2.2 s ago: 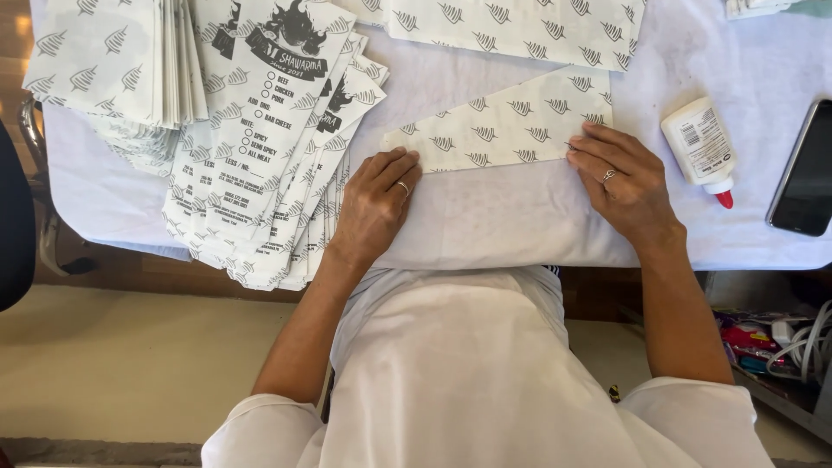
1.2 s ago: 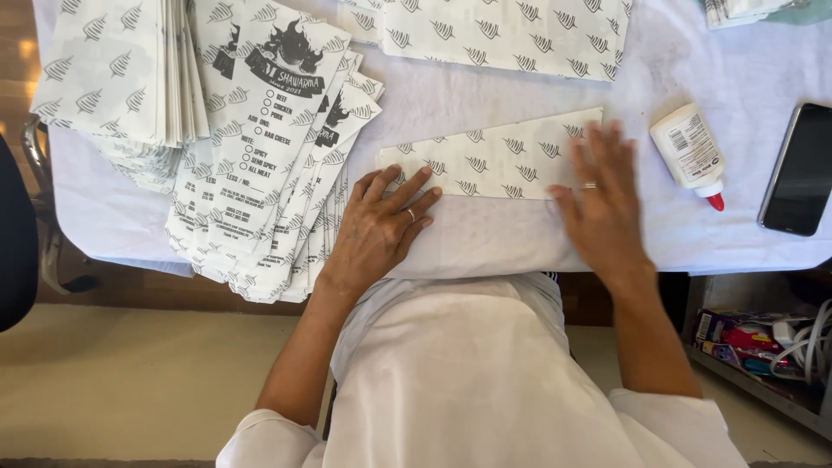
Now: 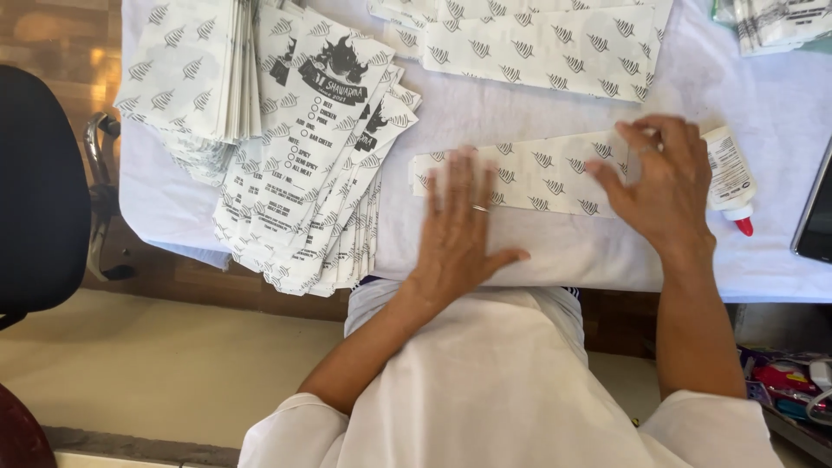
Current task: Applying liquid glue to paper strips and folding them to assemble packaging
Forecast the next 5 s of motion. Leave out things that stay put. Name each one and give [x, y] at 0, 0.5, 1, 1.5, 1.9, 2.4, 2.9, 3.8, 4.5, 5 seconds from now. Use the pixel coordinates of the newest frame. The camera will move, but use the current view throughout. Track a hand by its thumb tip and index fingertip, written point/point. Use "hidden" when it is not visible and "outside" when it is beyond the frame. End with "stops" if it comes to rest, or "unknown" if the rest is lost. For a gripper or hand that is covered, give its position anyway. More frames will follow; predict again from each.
white glue bottle with red tip: [729, 175] [729, 175] [729, 175] [761, 179] [621, 190] [735, 189] [685, 182] [553, 158] [721, 169] [721, 169]
printed paper wrapper: [533, 173] [505, 224] [306, 136] stops
printed paper wrapper: [539, 55] [544, 58] [537, 155] [538, 148] [540, 149] [549, 151] [545, 151] [526, 146] [534, 148] [532, 152]
left hand: [534, 254]/[491, 163] [478, 238]/[478, 236] [322, 122]/[334, 116] [483, 179]/[484, 165] [479, 156]/[465, 159] [478, 149]/[464, 153] [475, 145]/[464, 150] [468, 145]/[463, 157] [467, 212]/[484, 184] [497, 221]/[492, 169]
right hand: [589, 162]/[622, 129] [576, 95]/[574, 70] [619, 183]/[613, 165] [733, 184]/[768, 164] [597, 201]/[644, 193] [715, 187]/[764, 199] [670, 186]/[712, 185] [546, 164]/[574, 153] [471, 244]/[503, 170] [555, 213]/[603, 148]

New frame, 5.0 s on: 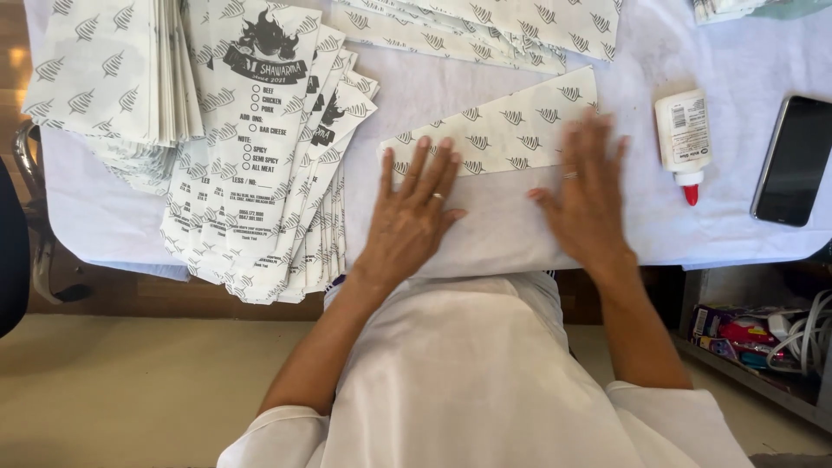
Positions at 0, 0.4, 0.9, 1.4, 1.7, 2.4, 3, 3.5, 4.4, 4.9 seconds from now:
white glue bottle with red tip: [684, 138] [684, 138] [684, 138] [684, 138] [684, 138] [674, 140] [666, 143] [615, 132] [555, 141] [450, 154]
printed paper wrapper: [498, 134] [491, 137] [489, 139] [489, 225] [392, 165] [262, 131] stops
printed paper wrapper: hidden hidden hidden outside outside [495, 117] [509, 120] [507, 116] [500, 120] [497, 111]
left hand: [467, 208]/[459, 154] [478, 225]/[472, 165] [467, 221]/[433, 173] [457, 246]/[494, 226] [354, 168]/[341, 143] [441, 149]/[447, 118] [443, 138]/[435, 150] [437, 130]/[424, 135] [431, 126]/[426, 137] [429, 124]/[426, 133]
right hand: [525, 195]/[568, 125] [520, 153]/[546, 90] [539, 138]/[585, 74] [563, 36]/[573, 1] [555, 49]/[543, 13] [656, 125]/[656, 104] [658, 152]/[689, 137] [605, 140]/[637, 127] [548, 149]/[575, 132] [449, 166]/[467, 142]

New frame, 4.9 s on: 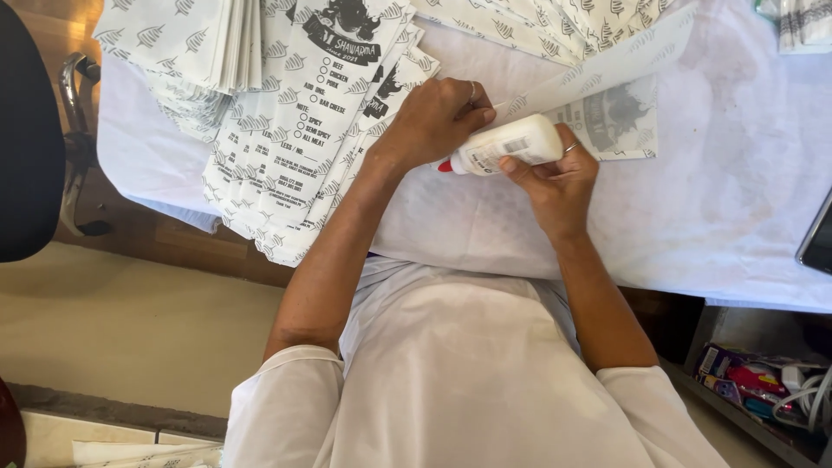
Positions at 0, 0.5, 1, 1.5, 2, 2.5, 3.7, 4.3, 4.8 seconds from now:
white glue bottle with red tip: [507, 146] [750, 167] [764, 165] stops
printed paper wrapper: [559, 110] [554, 130] [555, 135] [554, 134] [556, 135] [543, 134] [549, 168] [403, 111] [300, 80]
printed paper wrapper: hidden hidden hidden hidden hidden hidden hidden outside [548, 122]
left hand: [487, 113]/[480, 122] [489, 151]/[495, 148] [453, 154]/[456, 153] [453, 152]/[459, 155] [470, 164]/[493, 159] [467, 185]/[485, 158] [542, 257]/[537, 195] [368, 114]/[360, 115] [413, 119]/[411, 97]
right hand: [501, 158]/[522, 137] [776, 148]/[813, 133] [618, 169]/[616, 173] [622, 176]/[623, 171] [605, 189]/[607, 173] [584, 171]/[619, 91] [644, 181]/[711, 131] [579, 36]/outside [655, 182]/[671, 144]

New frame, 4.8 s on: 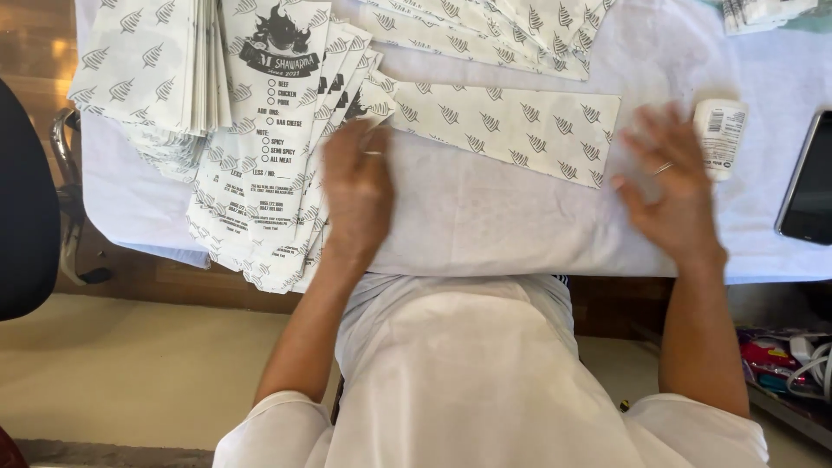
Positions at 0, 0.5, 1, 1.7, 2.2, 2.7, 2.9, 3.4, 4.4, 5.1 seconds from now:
white glue bottle with red tip: [719, 143] [742, 142] [596, 148] [730, 125] [578, 144] [521, 142] [671, 115] [714, 147] stops
printed paper wrapper: [507, 127] [542, 118] [544, 117] [553, 121] [536, 120] [529, 111] [540, 122] [514, 146] [518, 145] [511, 146]
left hand: [375, 141]/[369, 122] [499, 164]/[493, 136] [474, 133]/[472, 129] [480, 122]/[465, 129] [478, 121]/[464, 136] [479, 125]/[469, 134] [474, 177]/[478, 137] [424, 174]/[424, 177] [431, 185]/[455, 172] [465, 180]/[471, 180]
right hand: [616, 173]/[624, 135] [720, 142]/[747, 133] [572, 161]/[609, 143] [718, 124]/[756, 126] [567, 153]/[601, 136] [518, 152]/[543, 134] [685, 103]/[707, 100] [601, 174]/[596, 180] [591, 177]/[564, 177] [517, 176]/[522, 112]

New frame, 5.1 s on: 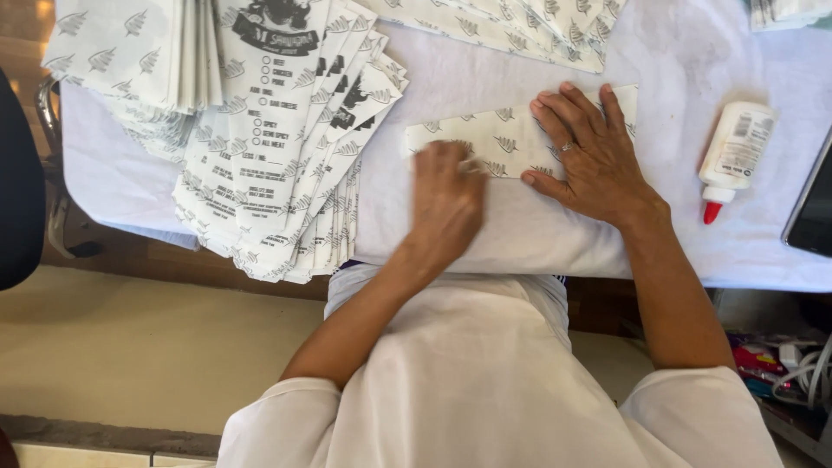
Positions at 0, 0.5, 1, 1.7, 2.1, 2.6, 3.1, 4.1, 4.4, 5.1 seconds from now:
white glue bottle with red tip: [736, 152] [736, 152] [736, 152] [736, 152] [736, 152] [740, 150] [677, 165] [713, 168] [628, 164] [499, 146]
printed paper wrapper: [523, 140] [509, 142] [525, 140] [487, 205] [271, 95] [261, 91] stops
printed paper wrapper: hidden hidden hidden outside [509, 46] [522, 131] [531, 128] [535, 132] [534, 123] [529, 114]
left hand: [471, 174]/[478, 174] [427, 162]/[406, 122] [520, 213]/[521, 164] [445, 203]/[431, 196] [275, 119]/[242, 108] [465, 161]/[472, 133] [468, 143]/[449, 144] [458, 122]/[451, 129] stops
right hand: [526, 172]/[536, 104] [555, 175]/[591, 84] [507, 256]/[543, 167] [559, 28]/outside [604, 110]/[561, 89] [707, 158]/[798, 130] [659, 177]/[713, 162] [700, 167]/[741, 172] [616, 168]/[656, 161] [496, 152]/[524, 135]

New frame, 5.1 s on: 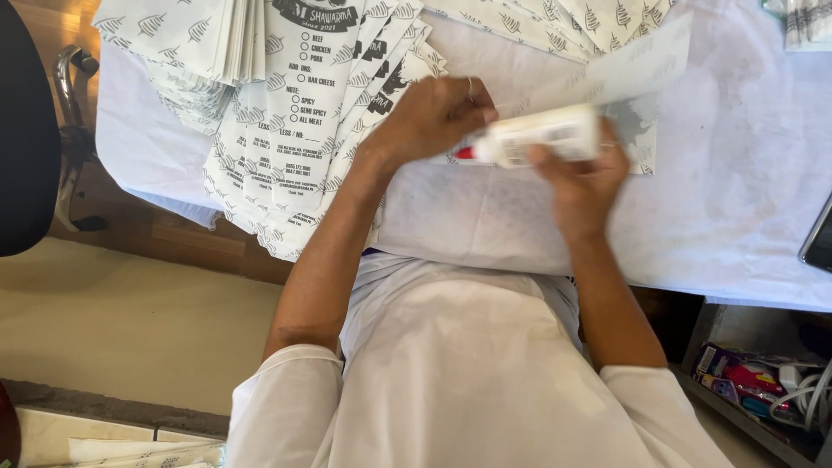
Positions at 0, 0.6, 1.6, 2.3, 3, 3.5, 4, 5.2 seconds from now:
white glue bottle with red tip: [538, 138] [750, 171] [750, 171] [750, 171] [750, 171] [750, 171] [750, 171] [725, 157]
printed paper wrapper: [566, 110] [557, 128] [522, 128] [539, 149] [542, 168] [380, 91] [330, 65] [330, 65]
printed paper wrapper: hidden hidden hidden hidden outside [555, 49] [564, 137] [575, 120]
left hand: [493, 115]/[485, 121] [476, 176]/[499, 159] [550, 210]/[524, 146] [529, 206]/[502, 137] [544, 261]/[563, 173] [341, 91]/[323, 70] [405, 95]/[409, 86] [488, 120]/[477, 126]
right hand: [530, 146]/[559, 131] [696, 142]/[711, 128] [621, 150]/[629, 111] [566, 177]/[633, 108] [575, 27]/outside [612, 109]/[598, 83] [737, 171]/[802, 143] [703, 162]/[765, 158]

